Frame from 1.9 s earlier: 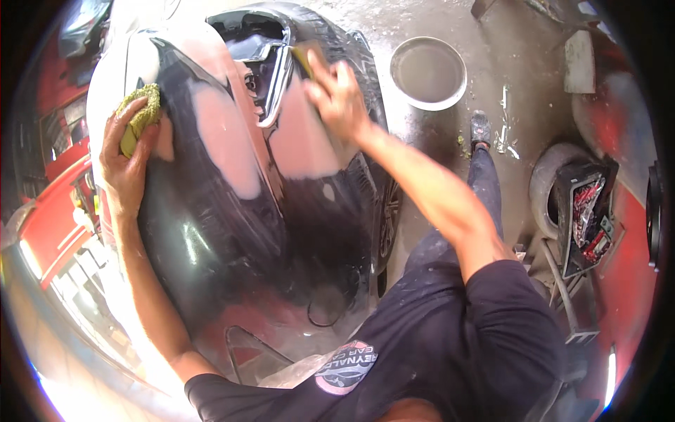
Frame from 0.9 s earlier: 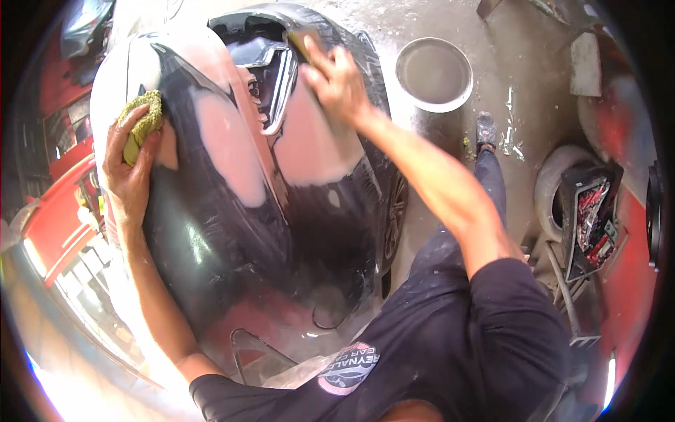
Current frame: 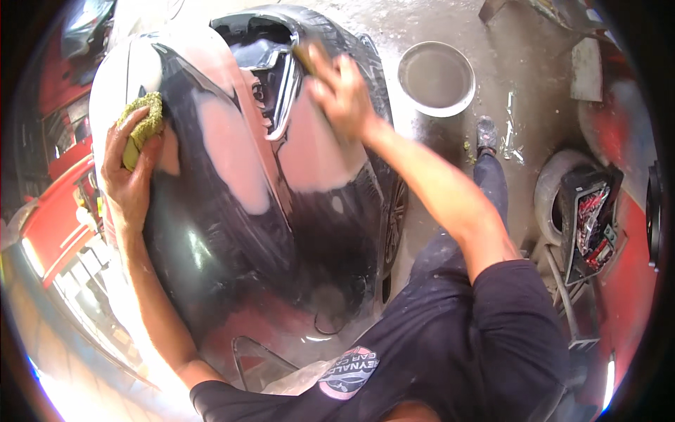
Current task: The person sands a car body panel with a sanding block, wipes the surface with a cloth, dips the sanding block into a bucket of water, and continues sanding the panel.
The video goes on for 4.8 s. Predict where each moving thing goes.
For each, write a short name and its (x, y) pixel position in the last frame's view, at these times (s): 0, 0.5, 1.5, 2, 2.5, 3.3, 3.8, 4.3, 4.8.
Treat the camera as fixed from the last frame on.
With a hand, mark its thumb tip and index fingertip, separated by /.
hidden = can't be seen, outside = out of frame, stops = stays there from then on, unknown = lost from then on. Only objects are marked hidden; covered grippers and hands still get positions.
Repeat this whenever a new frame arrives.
long yellow-brown sanding block: (308, 58) (301, 51) (317, 54) (322, 115) (324, 81) (327, 63) (314, 107) (309, 42) (300, 68)
right hand: (306, 94)/(306, 61) (301, 89)/(301, 58) (314, 93)/(316, 62) (320, 134)/(324, 99) (321, 112)/(321, 82) (321, 97)/(326, 68) (311, 121)/(313, 87) (309, 81)/(311, 51) (301, 99)/(302, 65)

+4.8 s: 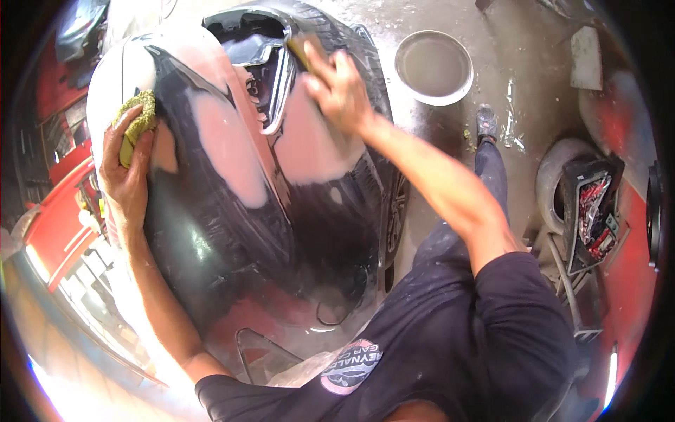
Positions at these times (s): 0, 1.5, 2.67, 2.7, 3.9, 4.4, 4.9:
long yellow-brown sanding block: (304, 54) (306, 60) (301, 7) (300, 11) (303, 75) (298, 13) (296, 37)
right hand: (305, 85)/(306, 50) (305, 84)/(307, 49) (294, 44)/(296, 15) (295, 53)/(298, 24) (305, 93)/(308, 56) (300, 47)/(304, 19) (296, 58)/(301, 29)

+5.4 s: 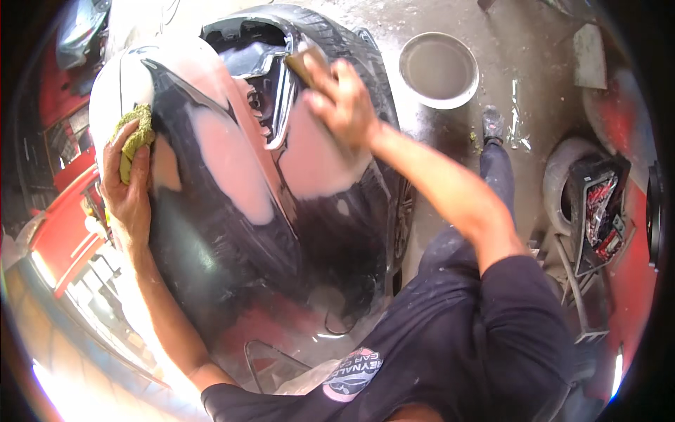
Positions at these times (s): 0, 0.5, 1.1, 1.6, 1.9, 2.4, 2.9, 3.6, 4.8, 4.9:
long yellow-brown sanding block: (304, 69) (303, 35) (312, 84) (318, 58) (327, 50) (303, 76) (296, 48) (297, 51) (311, 40) (302, 70)
right hand: (306, 95)/(307, 59) (305, 77)/(303, 47) (314, 107)/(314, 73) (314, 99)/(315, 67) (320, 97)/(320, 65) (305, 99)/(308, 66) (301, 82)/(302, 46) (300, 82)/(301, 46) (308, 79)/(308, 47) (303, 103)/(306, 69)

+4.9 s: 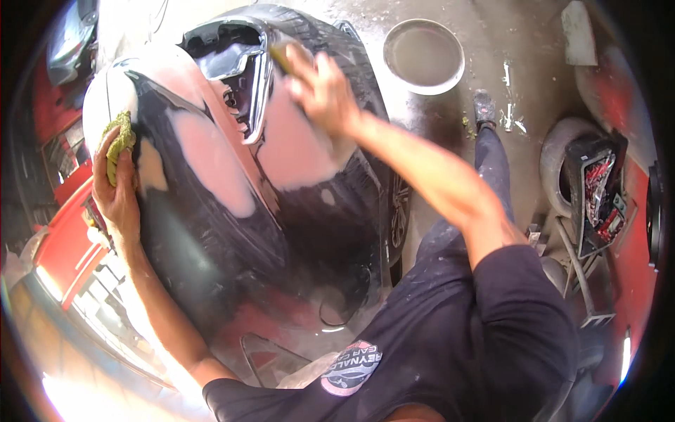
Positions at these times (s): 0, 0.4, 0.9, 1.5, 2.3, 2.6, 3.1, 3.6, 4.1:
long yellow-brown sanding block: (287, 59) (299, 86) (303, 70) (299, 58) (305, 99) (297, 48) (296, 88) (294, 24) (276, 39)
yellow-green cloth: (120, 142) (121, 141) (121, 132) (120, 139) (119, 138) (120, 137) (120, 140) (124, 127) (119, 143)
right hand: (290, 91)/(291, 58) (298, 106)/(300, 70) (306, 102)/(307, 64) (300, 86)/(305, 54) (303, 118)/(303, 82) (298, 76)/(301, 48) (297, 120)/(296, 79) (291, 66)/(290, 35) (279, 72)/(283, 39)

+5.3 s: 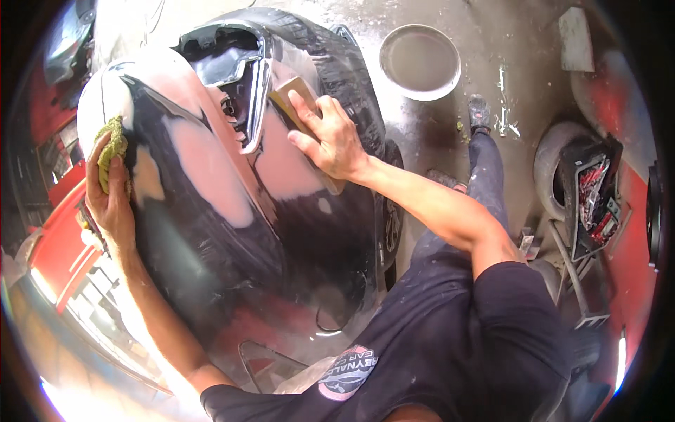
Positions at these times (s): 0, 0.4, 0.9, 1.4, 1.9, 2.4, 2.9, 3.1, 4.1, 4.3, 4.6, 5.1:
long yellow-brown sanding block: (292, 99) (289, 96) (297, 49) (299, 74) (308, 113) (456, 105) (568, 176) (565, 172) (569, 175) (563, 177) (556, 195) (558, 208)
yellow-green cloth: (112, 149) (112, 149) (115, 138) (115, 147) (114, 147) (209, 140) (273, 41) (263, 16) (321, 87) (350, 142) (380, 197) (407, 219)
left hand: (111, 155)/(104, 133) (114, 153)/(107, 131) (115, 148)/(109, 126) (112, 153)/(107, 131) (115, 153)/(110, 133) (224, 178)/(227, 146) (283, 64)/(288, 48) (276, 32)/(277, 28) (328, 112)/(330, 102) (359, 175)/(358, 157) (387, 218)/(386, 210) (408, 231)/(412, 219)
right hand: (290, 120)/(290, 79) (287, 119)/(288, 76) (297, 88)/(300, 53) (299, 102)/(305, 68) (307, 136)/(309, 94) (442, 84)/(441, 64) (569, 159)/(571, 151) (566, 159)/(567, 147) (569, 161)/(568, 152) (563, 164)/(563, 153) (557, 185)/(560, 174) (559, 200)/(561, 187)

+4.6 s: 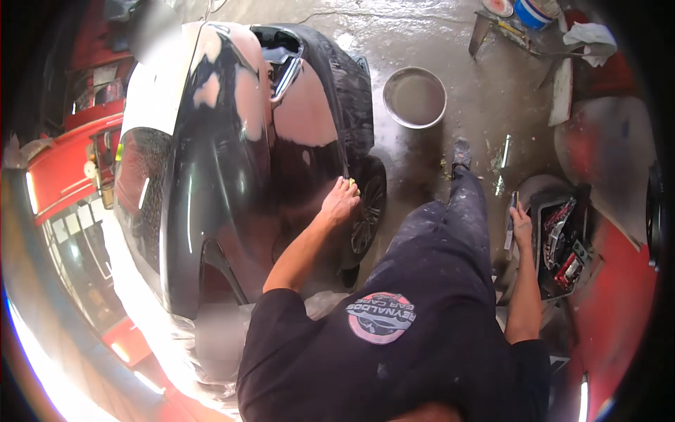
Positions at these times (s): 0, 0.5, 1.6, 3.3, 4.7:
long yellow-brown sanding block: (512, 218) (513, 232) (511, 233) (522, 191) (535, 198)
yellow-green cloth: (351, 187) (369, 208) (311, 118) (310, 78) (383, 183)
left hand: (353, 204)/(354, 199) (368, 220)/(373, 209) (317, 101)/(311, 94) (313, 93)/(318, 85) (373, 175)/(380, 174)
right hand: (511, 208)/(517, 202) (513, 223)/(518, 213) (511, 220)/(515, 213) (521, 176)/(524, 169) (533, 188)/(539, 171)

